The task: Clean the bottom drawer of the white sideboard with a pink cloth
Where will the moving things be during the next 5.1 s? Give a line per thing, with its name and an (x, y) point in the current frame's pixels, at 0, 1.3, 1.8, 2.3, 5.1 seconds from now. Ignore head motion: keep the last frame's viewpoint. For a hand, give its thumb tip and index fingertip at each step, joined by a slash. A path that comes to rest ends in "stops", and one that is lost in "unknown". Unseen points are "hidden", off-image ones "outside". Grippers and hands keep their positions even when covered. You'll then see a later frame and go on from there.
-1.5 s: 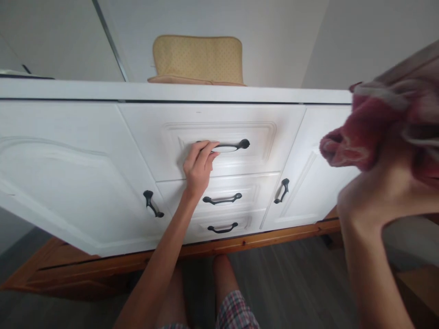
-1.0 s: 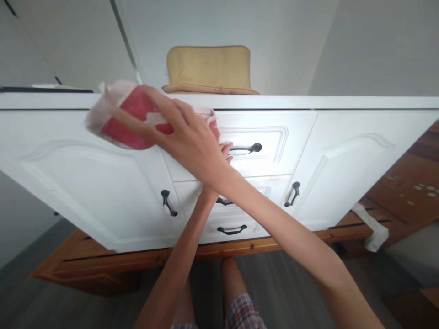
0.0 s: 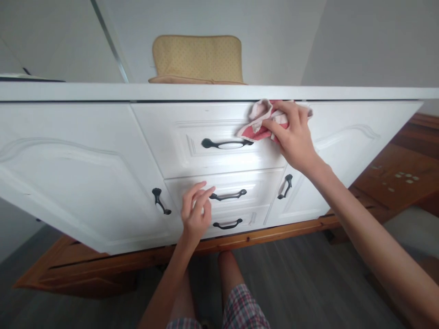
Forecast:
pink and white cloth: (269, 122) (173, 120) (245, 209) (295, 271) (204, 280)
white drawer with black handle: (228, 222) (228, 222) (228, 222) (228, 224) (229, 276)
left hand: (204, 198)/(215, 188) (195, 281)/(204, 274) (217, 242)/(222, 228) (225, 234)/(229, 226) (235, 314)/(240, 307)
right hand: (269, 129)/(256, 123) (160, 115)/(158, 117) unknown

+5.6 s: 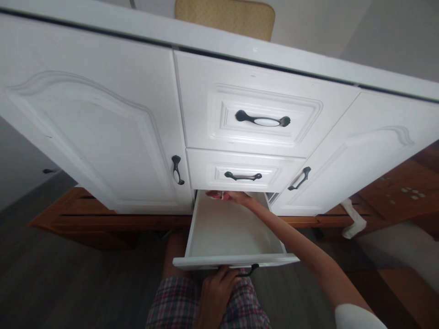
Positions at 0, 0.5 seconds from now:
pink and white cloth: (215, 223) (222, 202)

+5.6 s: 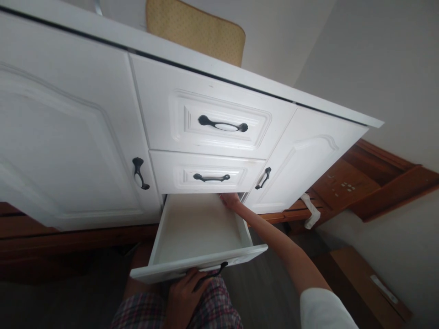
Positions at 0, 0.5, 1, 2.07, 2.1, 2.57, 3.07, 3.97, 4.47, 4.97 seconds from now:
pink and white cloth: hidden hidden (234, 244) (171, 254) (171, 254) (209, 218) (227, 227) (254, 241) (235, 202) (169, 204)
white drawer with black handle: (202, 245) (202, 245) (201, 245) (201, 252) (201, 252) (205, 249) (204, 233) (205, 207) stops
left hand: (202, 280)/(211, 279) (202, 279)/(209, 279) (204, 279)/(211, 279) (205, 279)/(207, 278) (205, 279)/(207, 277) (203, 281)/(206, 275) (204, 256)/(208, 254) (204, 210)/(206, 212) (191, 232)/(197, 230) (169, 283)/(177, 292)
right hand: (219, 199)/(221, 193) (227, 209)/(228, 208) (238, 246)/(238, 244) (161, 259)/(166, 256) (162, 259)/(166, 256) (209, 212)/(210, 204) unknown

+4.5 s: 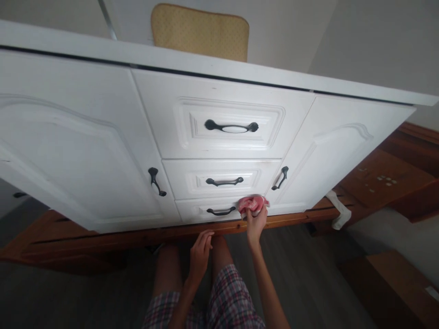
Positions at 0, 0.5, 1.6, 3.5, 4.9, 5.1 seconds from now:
pink and white cloth: (251, 205) (186, 208) (248, 204) (267, 274) (325, 168) (210, 203)
white drawer with black handle: (224, 179) (224, 179) (224, 179) (224, 180) (232, 225) (236, 236)
left hand: (208, 236)/(214, 234) (191, 287)/(200, 295) (200, 277)/(204, 286) (222, 188)/(226, 183) (225, 271)/(238, 257) (226, 289)/(239, 271)
right hand: (250, 208)/(260, 203) (183, 218)/(188, 204) (244, 205)/(254, 198) (267, 274)/(272, 268) (322, 179)/(329, 141) (222, 203)/(203, 187)

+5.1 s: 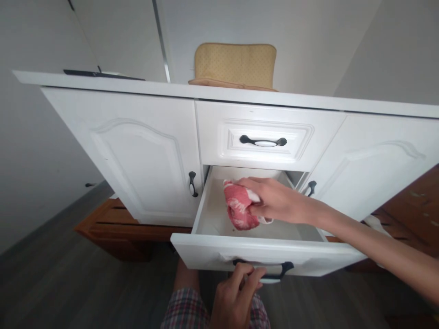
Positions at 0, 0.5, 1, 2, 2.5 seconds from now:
pink and white cloth: (241, 205) (226, 200) (218, 198) (232, 184) (232, 209)

